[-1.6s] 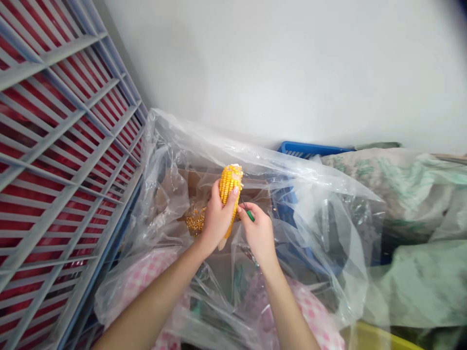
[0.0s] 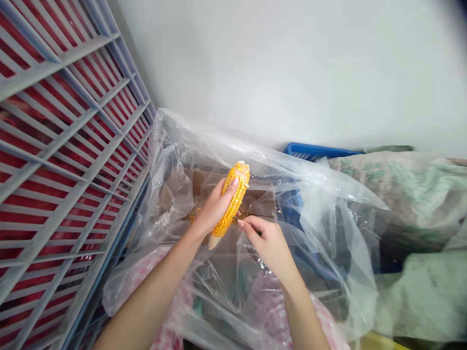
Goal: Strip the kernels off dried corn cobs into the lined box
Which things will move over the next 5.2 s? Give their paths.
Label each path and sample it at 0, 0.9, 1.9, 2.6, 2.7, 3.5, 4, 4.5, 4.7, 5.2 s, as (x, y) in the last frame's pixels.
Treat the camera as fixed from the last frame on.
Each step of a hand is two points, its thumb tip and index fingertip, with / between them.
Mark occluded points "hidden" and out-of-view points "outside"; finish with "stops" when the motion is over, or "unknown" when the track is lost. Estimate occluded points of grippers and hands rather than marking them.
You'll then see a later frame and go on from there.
small green-handled metal pick: (242, 222) (245, 215) (249, 217) (254, 208) (252, 208) (250, 216) (252, 217) (246, 212) (244, 211) (259, 218)
left hand: (236, 179)/(239, 185) (218, 177)/(226, 182) (231, 178)/(233, 182) (223, 178)/(235, 186) (223, 176)/(235, 185) (227, 176)/(231, 179) (239, 181)/(239, 184) (222, 176)/(231, 181) (218, 176)/(235, 185) (232, 178)/(242, 187)
right hand: (242, 221)/(240, 233) (244, 213)/(241, 224) (248, 215)/(248, 229) (254, 206)/(251, 214) (252, 208)/(248, 212) (250, 214)/(250, 225) (251, 216)/(252, 229) (246, 212)/(243, 222) (245, 211)/(243, 221) (254, 214)/(253, 222)

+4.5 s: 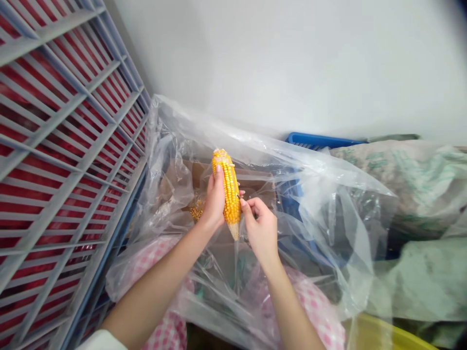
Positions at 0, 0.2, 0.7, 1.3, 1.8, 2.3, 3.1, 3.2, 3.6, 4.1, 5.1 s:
dried yellow corn cob: (230, 193) (228, 194) (231, 197) (236, 204) (233, 208) (229, 204) (227, 205) (229, 207) (232, 210) stops
small green-handled metal pick: (244, 202) (243, 201) (258, 208) (252, 203) (257, 211) (261, 205) (263, 204) (260, 205) (255, 201) (261, 205) (267, 208)
left hand: (219, 166)/(230, 172) (216, 166)/(233, 176) (230, 168)/(241, 177) (232, 171)/(247, 190) (242, 178)/(250, 193) (233, 173)/(246, 194) (235, 176)/(246, 198) (237, 178)/(246, 199) (240, 178)/(253, 201) (245, 181)/(254, 203) (241, 177)/(252, 201)
right hand: (244, 202)/(242, 212) (243, 202)/(242, 212) (253, 204)/(252, 212) (253, 203)/(253, 213) (253, 208)/(257, 220) (257, 206)/(261, 217) (260, 205)/(264, 217) (258, 206)/(265, 218) (257, 205)/(258, 215) (260, 205)/(264, 218) (264, 207)/(273, 221)

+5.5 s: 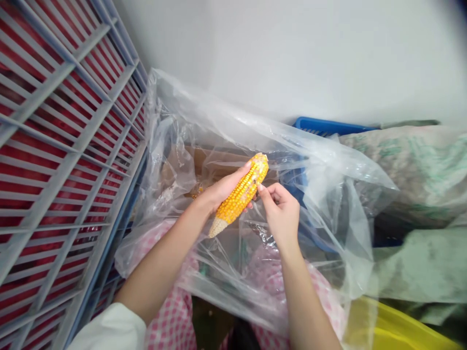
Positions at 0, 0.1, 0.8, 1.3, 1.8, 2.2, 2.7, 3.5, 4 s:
dried yellow corn cob: (240, 195) (242, 195) (238, 193) (243, 196) (242, 193) (240, 192) (240, 190) (242, 192) (244, 185)
small green-handled metal pick: (260, 187) (262, 187) (265, 192) (262, 187) (261, 199) (265, 201) (262, 191) (260, 189) (259, 194)
left hand: (249, 164)/(260, 188) (248, 164)/(260, 188) (243, 161)/(255, 184) (243, 164)/(259, 184) (245, 162)/(256, 185) (249, 163)/(257, 181) (238, 158)/(255, 179) (241, 160)/(257, 181) (247, 162)/(250, 170)
right hand: (262, 187)/(264, 201) (261, 187)/(262, 200) (263, 192)/(273, 206) (262, 187)/(266, 201) (259, 198)/(269, 212) (262, 199)/(270, 212) (262, 191)/(266, 205) (260, 188)/(263, 202) (257, 193)/(265, 210)

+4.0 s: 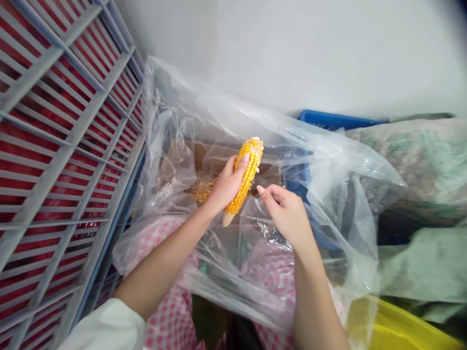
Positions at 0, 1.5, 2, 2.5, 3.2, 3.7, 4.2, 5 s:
dried yellow corn cob: (244, 181) (240, 180) (235, 173) (239, 173) (244, 181) (240, 174) (239, 170) (239, 175)
small green-handled metal pick: (260, 190) (250, 186) (253, 184) (255, 187) (253, 185) stops
left hand: (247, 156)/(250, 165) (249, 164)/(244, 165) (236, 147)/(240, 156) (241, 152)/(237, 158) (246, 162)/(239, 167) (232, 156)/(237, 161) (259, 169)/(238, 164) (238, 163)/(237, 169)
right hand: (258, 189)/(266, 206) (251, 183)/(242, 190) (254, 182)/(249, 189) (256, 182)/(252, 194) (256, 180)/(252, 196) (256, 181)/(255, 205) (259, 184)/(248, 204) (259, 181)/(250, 204)

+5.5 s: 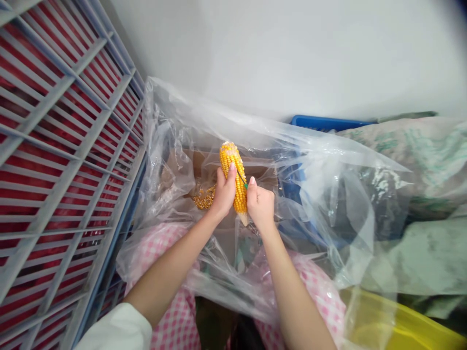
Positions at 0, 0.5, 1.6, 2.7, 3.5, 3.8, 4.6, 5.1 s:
dried yellow corn cob: (236, 181) (233, 201) (229, 202) (239, 203) (236, 203) (234, 194) (239, 187) (239, 192)
small green-handled metal pick: (246, 185) (241, 199) (249, 197) (251, 199) (252, 190) (258, 190) (249, 193) (248, 195)
left hand: (232, 165)/(234, 171) (233, 183)/(235, 190) (229, 183)/(236, 192) (241, 185)/(237, 188) (238, 179)/(244, 194) (236, 171)/(244, 185) (233, 168)/(239, 175) (237, 172)/(235, 180)
right hand: (251, 181)/(246, 202) (244, 194)/(239, 208) (252, 195)/(243, 212) (259, 195)/(248, 207) (256, 190)/(250, 202) (263, 183)/(255, 203) (253, 192)/(250, 211) (252, 194)/(252, 214)

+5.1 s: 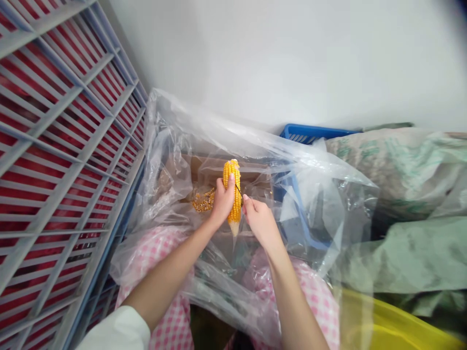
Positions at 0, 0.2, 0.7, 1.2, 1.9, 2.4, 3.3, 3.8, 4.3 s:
dried yellow corn cob: (234, 195) (234, 195) (230, 194) (231, 206) (231, 193) (230, 195) (229, 201) (224, 198) hidden
small green-handled metal pick: (242, 197) (242, 200) (237, 199) (253, 191) (243, 197) (240, 198) (241, 191) (248, 187) (249, 194)
left hand: (232, 176)/(230, 184) (234, 179)/(230, 185) (229, 178)/(226, 186) (225, 180)/(233, 190) (224, 174)/(229, 182) stops
right hand: (246, 197)/(246, 216) (245, 197)/(241, 214) (240, 198)/(236, 207) (253, 187)/(248, 200) (247, 197)/(245, 208) (244, 193)/(243, 212) (242, 194)/(243, 201) (249, 187)/(251, 201) (253, 186)/(246, 204)

